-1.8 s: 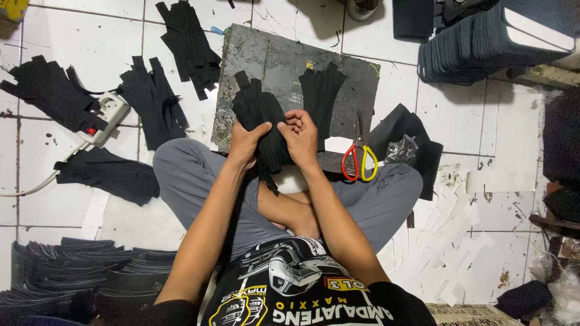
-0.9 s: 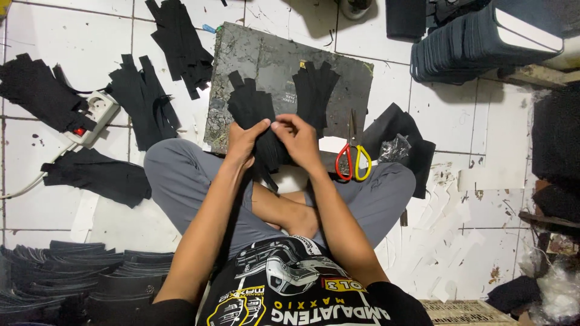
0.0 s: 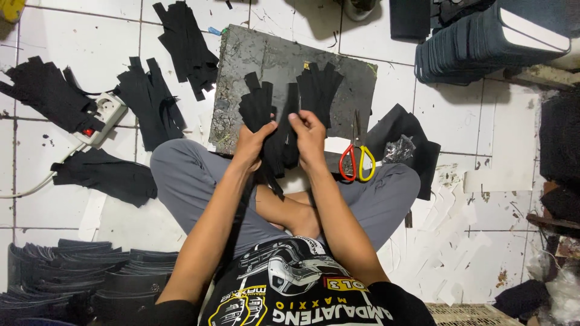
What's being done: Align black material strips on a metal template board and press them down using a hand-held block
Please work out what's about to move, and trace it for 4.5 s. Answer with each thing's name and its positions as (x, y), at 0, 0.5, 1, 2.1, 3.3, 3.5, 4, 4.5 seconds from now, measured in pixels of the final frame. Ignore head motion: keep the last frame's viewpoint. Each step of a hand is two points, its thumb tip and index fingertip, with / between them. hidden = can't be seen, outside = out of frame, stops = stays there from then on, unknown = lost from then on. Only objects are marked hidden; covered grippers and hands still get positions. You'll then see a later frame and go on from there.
bundle of black strips: (261, 122) (263, 135) (259, 125) (252, 127) (258, 123) (258, 121) (253, 123) (255, 127)
single black strip: hidden hidden hidden hidden (286, 131) (285, 131) (322, 113) hidden
left hand: (276, 121)/(271, 118) (261, 123)/(265, 119) (269, 120)/(261, 114) (264, 118)/(253, 110) (274, 124)/(267, 121) (275, 122)/(266, 119) (266, 120)/(261, 118) (266, 123)/(263, 120)
right hand: (291, 115)/(294, 111) (328, 102)/(341, 91) (275, 127)/(282, 109) (301, 117)/(305, 114) (284, 122)/(287, 115) (281, 126)/(290, 116) (322, 105)/(329, 101) (319, 113)/(321, 109)

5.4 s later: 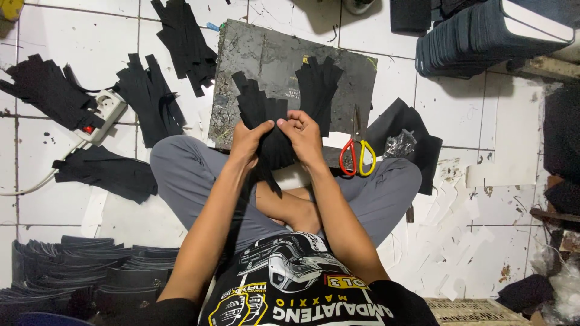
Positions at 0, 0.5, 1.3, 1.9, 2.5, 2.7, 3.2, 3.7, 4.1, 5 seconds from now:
bundle of black strips: (259, 122) (255, 124) (262, 124) (264, 122) (260, 121) (260, 122) (251, 126) (257, 128) (261, 123) (263, 136)
single black strip: (281, 127) (304, 127) hidden hidden hidden hidden hidden hidden hidden hidden
single black strip: hidden hidden hidden hidden (284, 124) (285, 125) (313, 112) hidden hidden hidden
right hand: (278, 121)/(283, 116) (312, 111)/(315, 115) (276, 125)/(277, 117) (275, 125)/(281, 117) (284, 121)/(285, 121) (288, 120)/(287, 122) (314, 109)/(323, 107) (327, 105)/(334, 101) (285, 117)/(286, 119) (322, 105)/(327, 97)

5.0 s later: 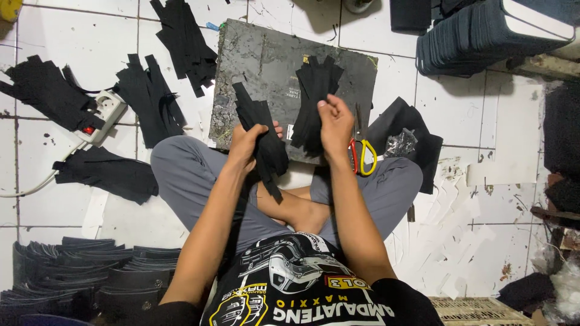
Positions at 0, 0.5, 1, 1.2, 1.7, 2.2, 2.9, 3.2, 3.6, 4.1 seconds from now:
bundle of black strips: (263, 136) (265, 132) (259, 129) (260, 127) (258, 124) (255, 136) (264, 95) (266, 93) (268, 91) (259, 81)
pile of black strips: (315, 97) (315, 97) (315, 97) (315, 97) (315, 97) (315, 97) (315, 97) (328, 98) (323, 97) (327, 101)
left hand: (269, 127)/(271, 121) (273, 122)/(265, 119) (267, 121)/(258, 118) (267, 121)/(259, 120) (272, 120)/(268, 121) (256, 117)/(258, 118) (265, 81)/(241, 55) (266, 91)/(240, 61) (270, 101)/(249, 67) (236, 91)/(228, 74)
right hand: (322, 104)/(327, 96) (278, 129)/(282, 123) (273, 135)/(278, 126) (272, 136)/(277, 130) (291, 122)/(290, 120) (332, 100)/(342, 97) (326, 114)/(344, 102) (315, 107)/(343, 99) (310, 106)/(341, 85) (323, 105)/(342, 86)

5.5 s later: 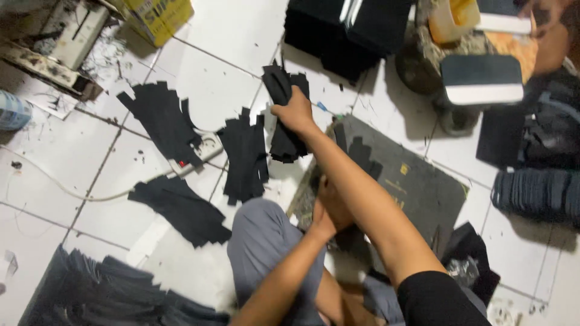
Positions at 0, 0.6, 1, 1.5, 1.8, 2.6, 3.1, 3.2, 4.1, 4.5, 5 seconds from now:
bundle of black strips: (359, 161) (359, 161) (359, 161) (359, 161) (359, 161) (379, 171) (381, 182) (379, 185) (387, 181) stops
pile of black strips: (283, 101) (251, 77) (286, 83) stops
left hand: (331, 196)/(334, 177) (345, 209)/(343, 187) (349, 199)/(339, 174) (208, 305)/(219, 308) unknown
right hand: (273, 112)/(285, 97) (238, 85)/(262, 55) (268, 126)/(274, 106) (418, 205)/(424, 194) (410, 221)/(422, 209) (387, 198)/(404, 178) (385, 201)/(407, 181) (395, 202)/(413, 181) (385, 213)/(405, 185) stops

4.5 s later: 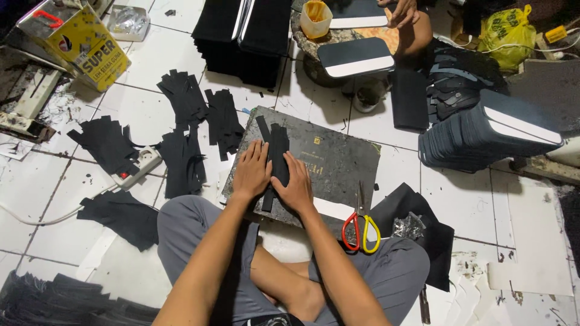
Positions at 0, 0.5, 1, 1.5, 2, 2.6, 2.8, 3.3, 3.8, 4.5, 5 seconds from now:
bundle of black strips: (276, 156) (277, 158) (276, 156) (282, 158) (282, 151) (279, 147) (277, 146) (291, 146) (304, 151) (305, 152) (310, 150)
right hand: (272, 178)/(284, 154) (273, 177)/(286, 154) (264, 183)/(279, 153) (289, 175)/(291, 153) (282, 171)/(288, 148) (273, 161)/(277, 135) (275, 159)/(278, 133) (289, 156)/(291, 138) (293, 158)/(298, 136) (297, 156)/(301, 137) (307, 153)/(300, 137)

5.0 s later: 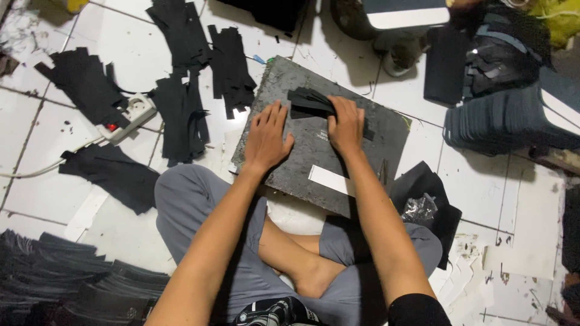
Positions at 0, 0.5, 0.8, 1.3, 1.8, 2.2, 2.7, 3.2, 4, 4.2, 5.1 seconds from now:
bundle of black strips: (324, 109) (330, 99) (328, 100) (327, 107) (316, 119) (293, 130) (302, 138) (304, 132) (304, 131) (302, 133) (299, 134)
left hand: (289, 133)/(285, 107) (290, 134)/(285, 111) (290, 133)/(285, 111) (290, 132)/(286, 110) (302, 143)/(306, 144) (298, 124)/(299, 130) (296, 124)/(297, 135) (301, 122)/(295, 107) (307, 121)/(300, 116) (301, 127)/(296, 117) (307, 131)/(292, 114)
right hand: (331, 117)/(327, 97) (326, 105)/(338, 85) (324, 106)/(338, 87) (336, 115)/(336, 100) (313, 116)/(312, 125) (293, 131)/(289, 134) (313, 139)/(313, 134) (311, 132)/(318, 129) (301, 143)/(296, 128) (312, 145)/(306, 131) (326, 140)/(325, 129)

